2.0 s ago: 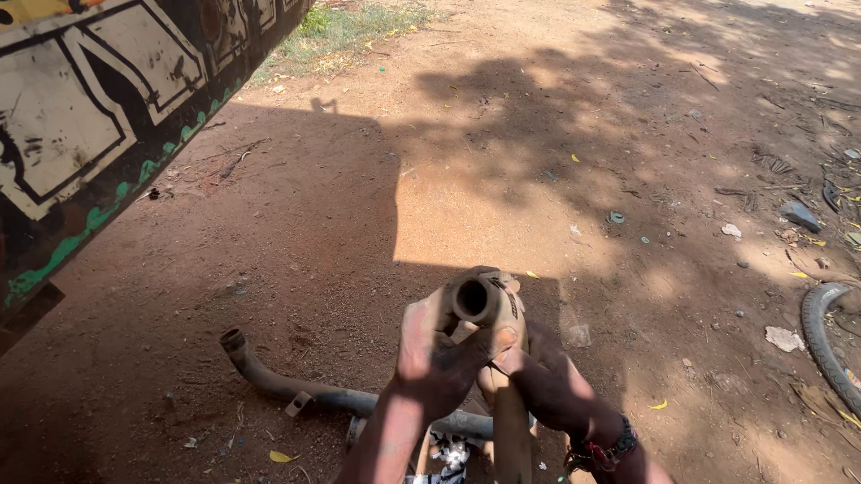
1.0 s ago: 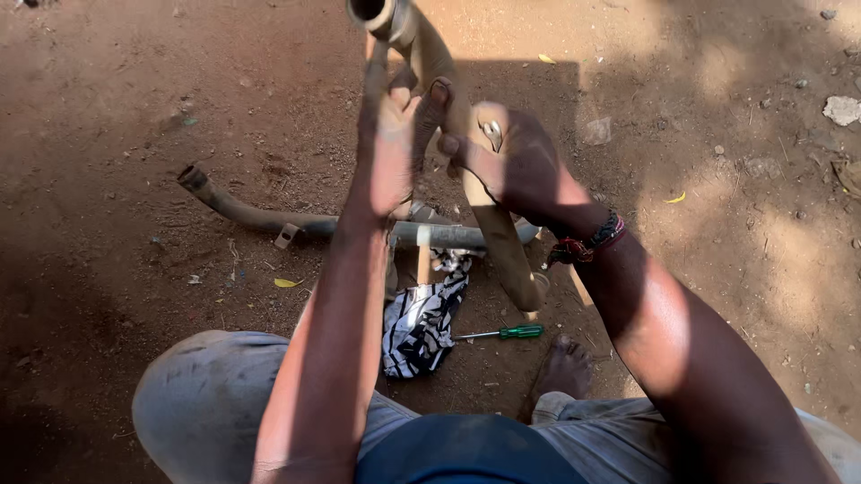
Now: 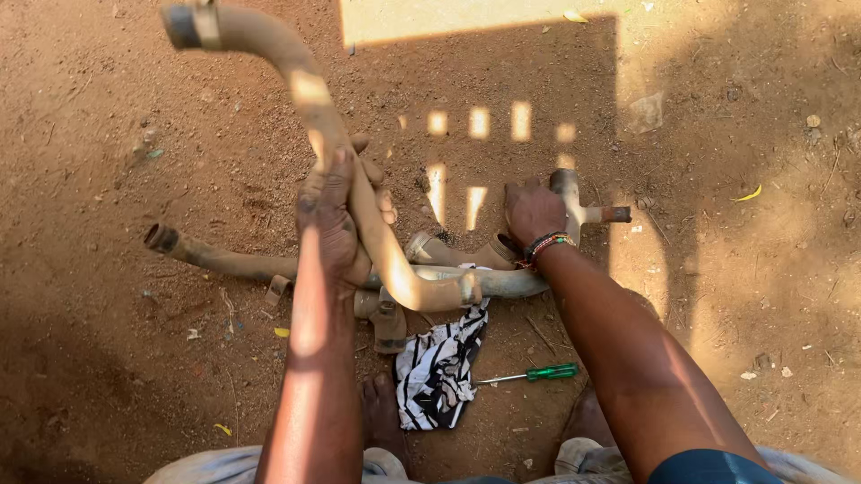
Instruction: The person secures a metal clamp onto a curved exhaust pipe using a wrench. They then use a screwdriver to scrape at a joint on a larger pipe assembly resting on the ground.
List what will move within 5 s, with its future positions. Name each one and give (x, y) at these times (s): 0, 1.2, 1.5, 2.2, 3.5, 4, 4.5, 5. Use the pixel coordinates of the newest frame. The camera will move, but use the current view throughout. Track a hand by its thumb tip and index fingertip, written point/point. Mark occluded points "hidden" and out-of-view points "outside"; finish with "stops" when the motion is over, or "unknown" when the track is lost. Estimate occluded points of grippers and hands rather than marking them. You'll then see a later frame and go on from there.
curved tan metal pipe: (350, 181) (326, 368) (358, 343) (457, 361) outside outside outside outside
silver open-ended wrench: hidden hidden outside outside (770, 426) outside (640, 464) outside
metal hose clamp: hidden outside (550, 435) (627, 403) (608, 348) (559, 373) (573, 392) (576, 399)
left hand: (344, 154)/(366, 142) (254, 343)/(332, 274) (330, 312)/(379, 267) (431, 287)/(465, 270) (584, 423)/(627, 419) (528, 435)/(594, 430) outside outside/(582, 464)
right hand: (514, 201)/(516, 197) outside outside outside/(621, 446) (729, 384)/(693, 369) outside outside/(586, 468) outside

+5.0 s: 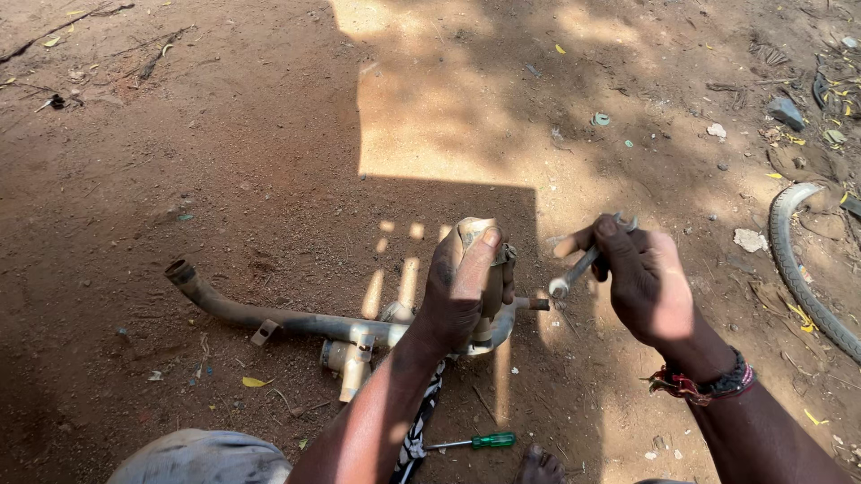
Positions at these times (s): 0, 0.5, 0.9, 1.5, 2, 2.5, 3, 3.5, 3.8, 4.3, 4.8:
curved tan metal pipe: (490, 289) (500, 309) (498, 307) (502, 311) (492, 297) (503, 318) (505, 318) (501, 310) (507, 316) (508, 317) (513, 319)
silver open-ended wrench: (587, 261) (572, 239) (575, 251) (596, 251) (526, 319) (588, 256) (601, 300) (563, 299) (602, 293) (591, 255) (617, 298)
right hand: (607, 221)/(579, 251) (590, 223)/(557, 248) (568, 245)/(527, 254) (605, 242)/(564, 258) (522, 318)/(519, 293) (603, 255)/(562, 252) (596, 305)/(562, 282) (557, 302)/(528, 281) (608, 296)/(559, 284) (611, 252)/(563, 255) (597, 288)/(579, 285)

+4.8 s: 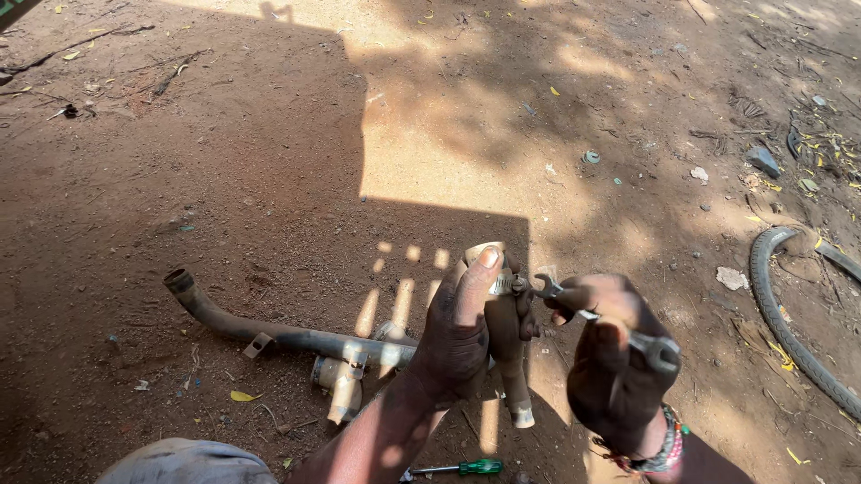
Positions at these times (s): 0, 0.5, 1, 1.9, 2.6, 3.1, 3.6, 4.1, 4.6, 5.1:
curved tan metal pipe: (504, 339) (504, 340) (502, 342) (499, 336) (487, 318) (498, 339) stops
silver open-ended wrench: (603, 320) (586, 276) (575, 336) (546, 331) (511, 338) (584, 278) (570, 337) (611, 287) (578, 293) (586, 283)
left hand: (484, 254)/(512, 269) (495, 257)/(534, 285) (481, 254)/(510, 273) (480, 253)/(512, 276) (466, 246)/(500, 258) (497, 253)/(523, 282) (486, 254)/(517, 279) (488, 251)/(519, 277) (487, 254)/(516, 274) (488, 254)/(526, 292)
right hand: (584, 310)/(568, 307) (604, 269)/(557, 284) (548, 334)/(538, 310) (542, 343)/(530, 318) (504, 356)/(501, 330) (575, 298)/(560, 276) (544, 327)/(537, 308) (607, 301)/(579, 288) (575, 292)/(551, 289) (600, 281)/(556, 283)

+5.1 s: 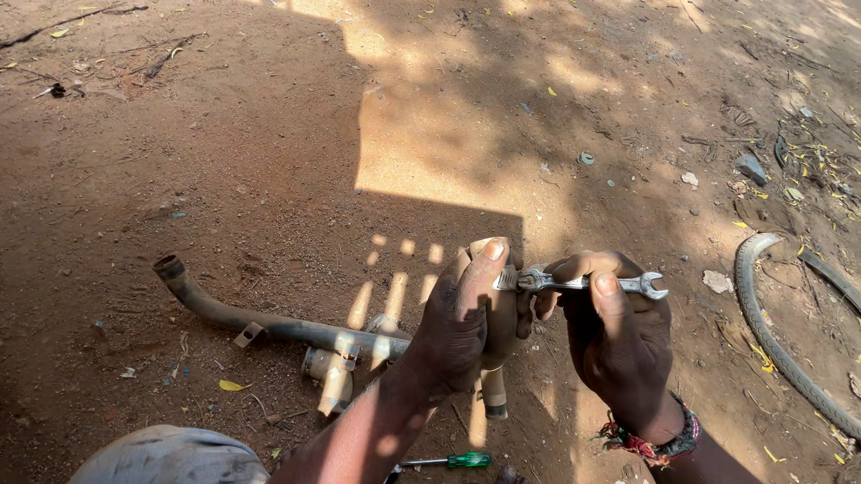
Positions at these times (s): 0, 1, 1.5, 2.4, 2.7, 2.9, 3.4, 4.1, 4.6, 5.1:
curved tan metal pipe: (499, 336) (512, 335) (510, 335) (503, 337) (504, 337) (504, 341) (495, 349) (503, 352) (496, 344) (511, 362)
silver open-ended wrench: (589, 282) (599, 285) (556, 287) (595, 253) (594, 269) (586, 276) (580, 298) (584, 284) (540, 334) (581, 275)
metal hose clamp: (507, 280) (517, 283) (501, 255) (505, 268) (505, 277) (504, 282) (503, 287) (504, 283) (490, 279) (511, 279)
left hand: (491, 251)/(528, 290) (499, 254)/(524, 261) (474, 243)/(514, 251) (473, 250)/(510, 258) (477, 248)/(522, 262) (487, 243)/(533, 273) (493, 251)/(526, 284) (485, 248)/(520, 272) (467, 248)/(507, 267) (486, 257)/(525, 281)
right hand: (603, 280)/(558, 282) (634, 278)/(593, 265) (537, 307)/(512, 272) (604, 250)/(583, 244) (592, 266)/(571, 268) (580, 273)/(566, 274) (549, 301)/(527, 301) (580, 288)/(555, 289) (508, 331)/(512, 310) (589, 263)/(555, 280)

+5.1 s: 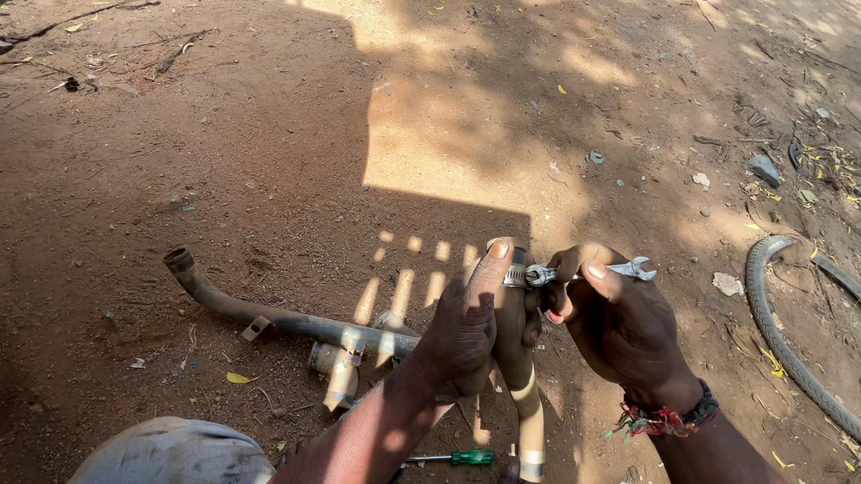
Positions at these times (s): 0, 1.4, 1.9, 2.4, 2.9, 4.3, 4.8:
curved tan metal pipe: (515, 360) (512, 360) (510, 353) (514, 365) (507, 358) (502, 342) (499, 343)
silver open-ended wrench: (589, 273) (555, 329) (592, 282) (605, 326) (583, 279) (602, 286) (525, 330)
metal hose clamp: (517, 276) (502, 281) (512, 282) (510, 281) (511, 283) (503, 275) (492, 275)
left hand: (492, 253)/(531, 278) (485, 245)/(523, 266) (497, 250)/(529, 273) (486, 248)/(520, 271) (496, 250)/(527, 277) (486, 245)/(517, 265) (469, 242)/(503, 259)
right hand: (597, 262)/(562, 278) (525, 342)/(529, 323) (598, 280)/(567, 299) (588, 317)/(568, 304) (588, 279)/(555, 293) (609, 286)/(575, 300) (502, 330)/(506, 313)

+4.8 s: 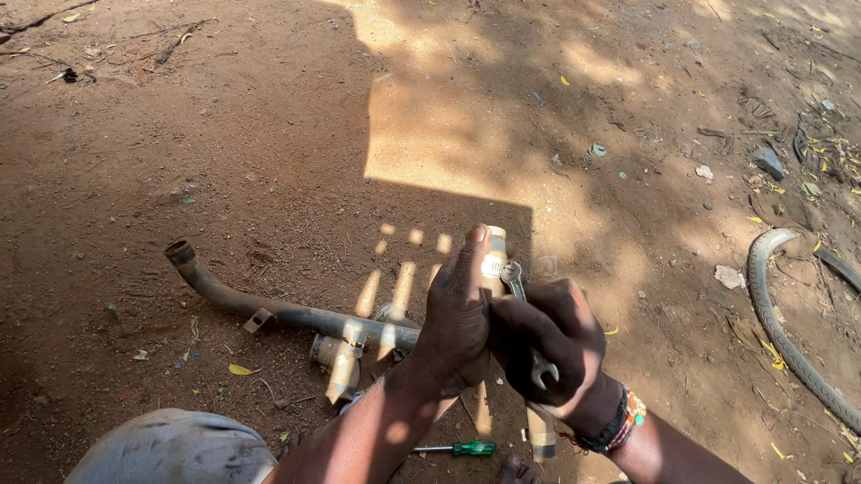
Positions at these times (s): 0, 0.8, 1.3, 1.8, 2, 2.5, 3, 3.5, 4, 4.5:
curved tan metal pipe: (500, 336) (507, 349) (501, 334) (502, 354) (504, 351) (514, 319) (527, 334) (520, 330) (528, 314) (512, 343)
silver open-ended wrench: (527, 323) (553, 320) (588, 292) (572, 286) (550, 308) (562, 291) (587, 287) (576, 294) (576, 297) (620, 263)
metal hose clamp: (494, 268) (499, 267) (505, 265) (498, 267) (493, 261) (513, 254) (538, 260) (529, 253) (512, 238) (511, 255)
left hand: (471, 234)/(505, 251) (480, 241)/(518, 262) (489, 229)/(515, 246) (482, 233)/(512, 251) (475, 236)/(512, 256) (492, 243)/(522, 226) (545, 295)/(537, 225) (483, 247)/(531, 219) (494, 290)/(506, 239) (485, 246)/(525, 267)
right hand: (504, 323)/(508, 306) (514, 331)/(518, 317) (593, 301)/(561, 296) (549, 288)/(537, 288) (535, 305)/(520, 294) (537, 288)/(513, 260) (530, 318)/(541, 276) (548, 282)/(518, 269) (553, 278)/(519, 262) (651, 249)/(601, 256)

